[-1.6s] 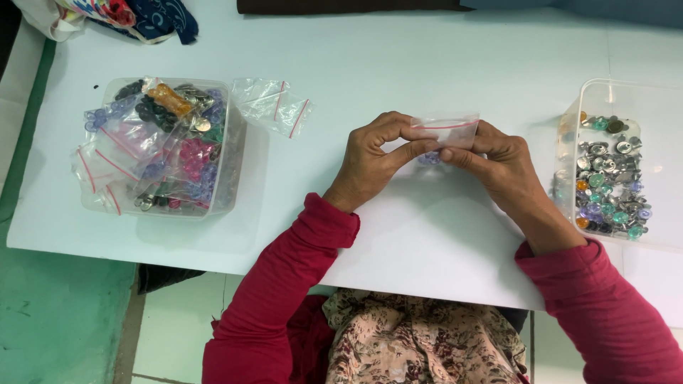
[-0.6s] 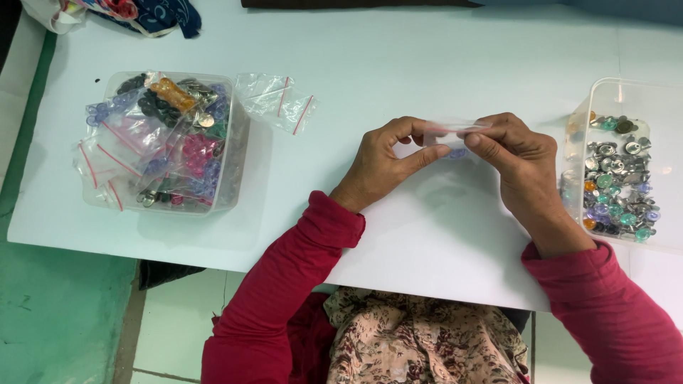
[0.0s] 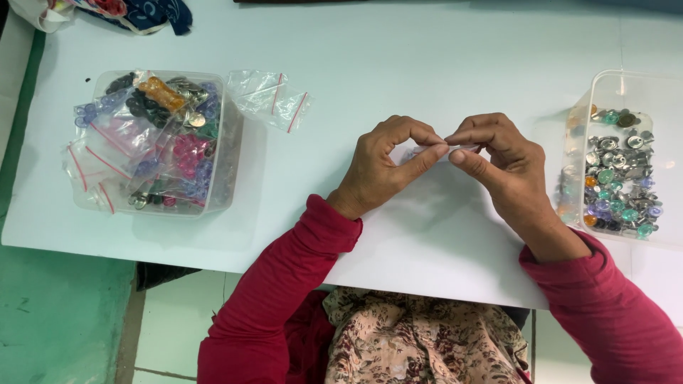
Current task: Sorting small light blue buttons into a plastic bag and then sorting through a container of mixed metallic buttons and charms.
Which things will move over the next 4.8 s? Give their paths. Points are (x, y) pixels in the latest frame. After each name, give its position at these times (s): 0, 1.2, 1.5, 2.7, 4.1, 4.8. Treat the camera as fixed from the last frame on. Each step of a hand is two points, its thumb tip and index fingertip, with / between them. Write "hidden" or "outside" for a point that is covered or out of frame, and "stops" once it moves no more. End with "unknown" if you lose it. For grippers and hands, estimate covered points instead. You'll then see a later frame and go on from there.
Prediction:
left hand: (442, 150)/(441, 144) (437, 149)/(428, 149) (442, 154)/(429, 152) (432, 142)/(430, 139) (437, 158)/(435, 149) (432, 148)/(423, 147)
right hand: (452, 153)/(451, 136) (467, 142)/(472, 141) (465, 147)/(465, 141) (418, 173)/(425, 170) (418, 170)/(419, 163) (418, 160)/(416, 156)

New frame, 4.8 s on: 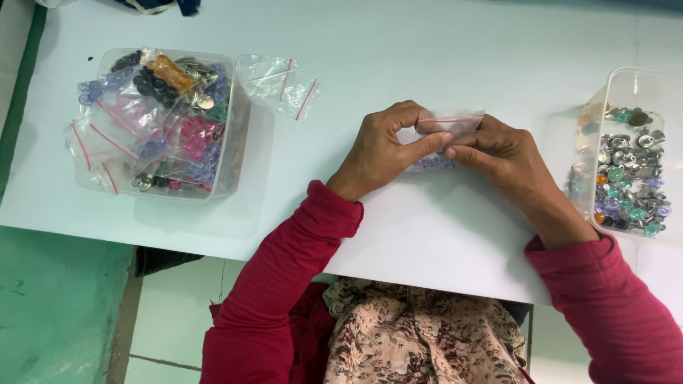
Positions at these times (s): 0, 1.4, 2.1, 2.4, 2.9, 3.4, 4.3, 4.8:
small zip bag of light blue buttons: (444, 139) (277, 161) (131, 120) (134, 118) (134, 118) (134, 118) hidden hidden
left hand: (446, 139)/(436, 138) (235, 178)/(227, 166) (83, 167)/(96, 155) (64, 164)/(77, 155) (381, 121)/(409, 119) (576, 183)/(598, 161) (598, 141)/(614, 147) (589, 167)/(605, 151)
right hand: (432, 150)/(429, 147) (291, 173)/(293, 158) (177, 112)/(148, 117) (215, 111)/(176, 111) (593, 103)/(566, 75) (657, 193)/(670, 117) (637, 156)/(637, 155) (682, 199)/(629, 166)

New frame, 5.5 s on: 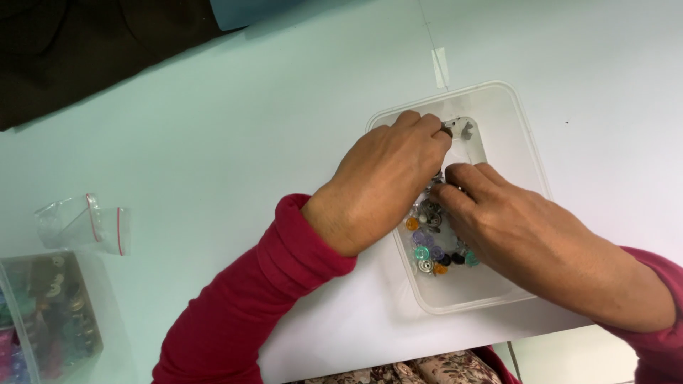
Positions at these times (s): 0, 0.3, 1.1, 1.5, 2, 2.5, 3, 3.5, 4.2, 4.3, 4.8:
left hand: (400, 159)/(426, 167) (400, 165)/(416, 178) (412, 220)/(438, 214) (398, 192)/(433, 187) (398, 206)/(431, 205) (422, 238)/(415, 194) (428, 187)/(427, 186) (429, 182)/(425, 189) (414, 178)/(425, 192) (413, 175)/(424, 192) (436, 190)/(427, 194)
right hand: (474, 207)/(454, 212) (463, 199)/(443, 182) (507, 226)/(473, 223) (474, 186)/(453, 175) (476, 184)/(456, 182) (477, 183)/(459, 180) (470, 170)/(463, 191) (467, 171)/(464, 189) (447, 173)/(477, 192) (448, 176)/(463, 190) (450, 196)/(454, 189)

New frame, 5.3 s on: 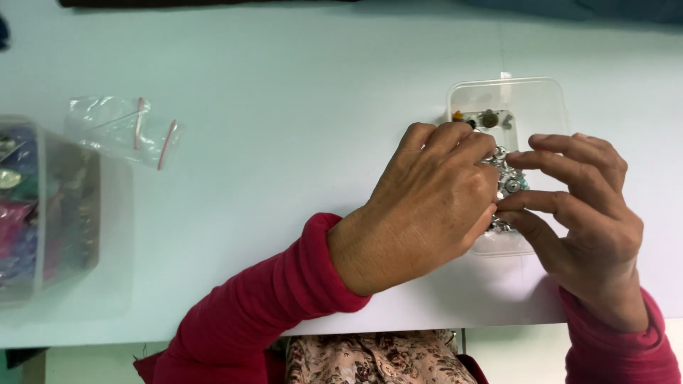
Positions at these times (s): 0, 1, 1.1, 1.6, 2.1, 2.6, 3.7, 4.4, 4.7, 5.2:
small silver metal studs: (497, 209) hidden hidden (331, 184) stops
small silver metal stud: hidden hidden hidden hidden hidden hidden hidden (473, 172) (381, 177) (345, 172)
left hand: (490, 200)/(474, 198) (325, 163)/(333, 181) (350, 163)/(357, 172) (480, 159)/(490, 173) (476, 147)/(482, 162) (473, 151)/(480, 166) (488, 148)/(492, 151) (459, 173)/(463, 172) (366, 172)/(371, 174) (325, 175)/(332, 173)
right hand: (498, 208)/(504, 206) (350, 187)/(346, 185) (371, 188)/(369, 183) (528, 154)/(520, 149) (517, 156)/(519, 160) (507, 162)/(518, 168) (515, 156)/(520, 154) (483, 176)/(487, 171) (385, 185)/(385, 184) (352, 182)/(351, 175)

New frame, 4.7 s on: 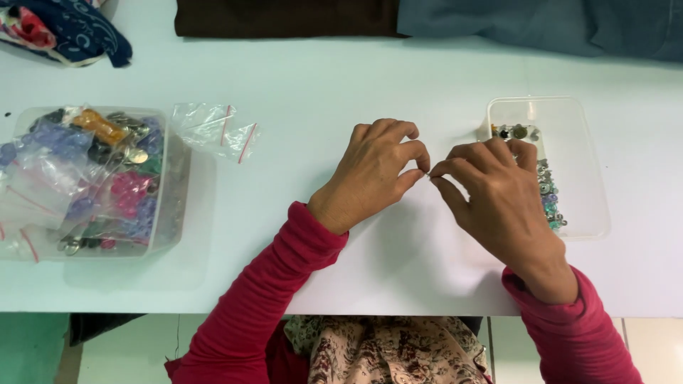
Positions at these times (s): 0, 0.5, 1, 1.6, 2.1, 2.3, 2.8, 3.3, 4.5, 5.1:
small silver metal stud: (428, 174) (389, 174) stops
left hand: (417, 168)/(422, 169) (376, 175)/(383, 173) (419, 156)/(422, 154) (506, 164)/(515, 174) (507, 164)/(509, 178) (505, 163)/(510, 176) (507, 164)/(508, 176) (513, 156)/(515, 168) (396, 151)/(396, 168) (436, 141)/(448, 157)
right hand: (436, 176)/(437, 175) (401, 180)/(400, 174) (436, 163)/(437, 162) (545, 171)/(543, 165) (545, 169)/(540, 171) (540, 171)/(538, 174) (541, 170)/(540, 175) (538, 167)/(539, 168) (411, 181)/(411, 179) (471, 154)/(471, 155)

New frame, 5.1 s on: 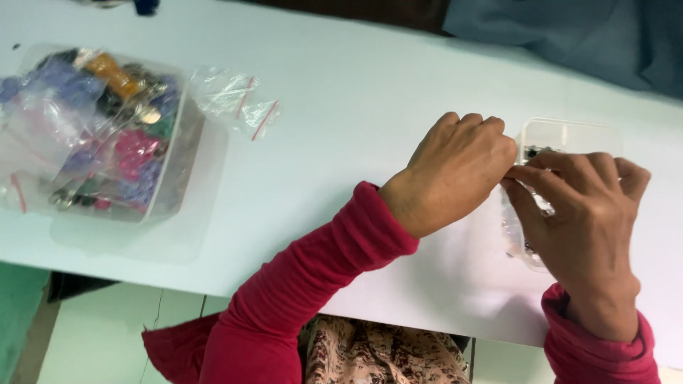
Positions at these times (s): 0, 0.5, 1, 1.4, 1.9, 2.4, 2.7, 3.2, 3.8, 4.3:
left hand: (475, 155)/(484, 174) (555, 188)/(552, 201) (544, 180)/(544, 198) (534, 182)/(548, 190) (430, 176)/(418, 189) (414, 167)/(405, 188) (512, 172)/(505, 190) (546, 185)/(546, 197) (555, 186)/(554, 184) (444, 166)/(435, 184)
right hand: (511, 175)/(512, 176) (591, 205)/(580, 194) (598, 197)/(589, 212) (586, 184)/(589, 182) (446, 188)/(451, 188) (446, 182)/(451, 181) (554, 167)/(560, 165) (590, 202)/(576, 200) (573, 200)/(581, 190) (505, 182)/(507, 191)

